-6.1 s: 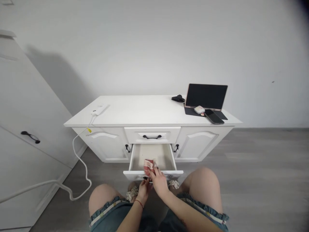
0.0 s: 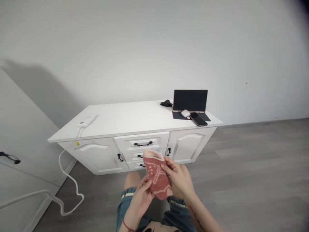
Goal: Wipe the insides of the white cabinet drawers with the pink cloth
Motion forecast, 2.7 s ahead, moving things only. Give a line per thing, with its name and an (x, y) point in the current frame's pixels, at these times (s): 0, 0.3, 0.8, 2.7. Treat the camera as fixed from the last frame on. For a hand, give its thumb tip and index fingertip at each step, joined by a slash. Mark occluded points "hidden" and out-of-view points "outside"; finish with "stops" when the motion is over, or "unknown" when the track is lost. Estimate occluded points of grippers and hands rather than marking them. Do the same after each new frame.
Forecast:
pink patterned cloth: (157, 174) (149, 171) (160, 166) hidden
white drawer with black handle: (143, 142) (143, 142) (143, 142) (143, 151)
left hand: (151, 179)/(151, 175) (149, 177)/(142, 168) (145, 179)/(138, 172) (142, 153)/(140, 154)
right hand: (161, 164)/(160, 159) (156, 169)/(157, 167) (159, 157)/(159, 156) unknown

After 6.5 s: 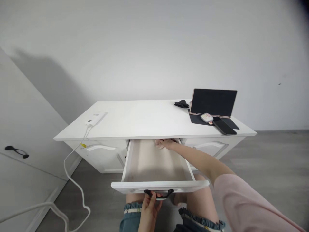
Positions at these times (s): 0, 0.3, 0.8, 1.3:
pink patterned cloth: (161, 143) (164, 161) (173, 176) (131, 163)
white drawer with black handle: (159, 187) (158, 187) (159, 187) (157, 177)
left hand: (154, 192)/(153, 194) (155, 192)/(154, 194) (155, 192)/(154, 194) (156, 181)/(154, 182)
right hand: (166, 149)/(159, 144) (177, 165)/(162, 162) (174, 182)/(163, 183) (139, 162)/(129, 165)

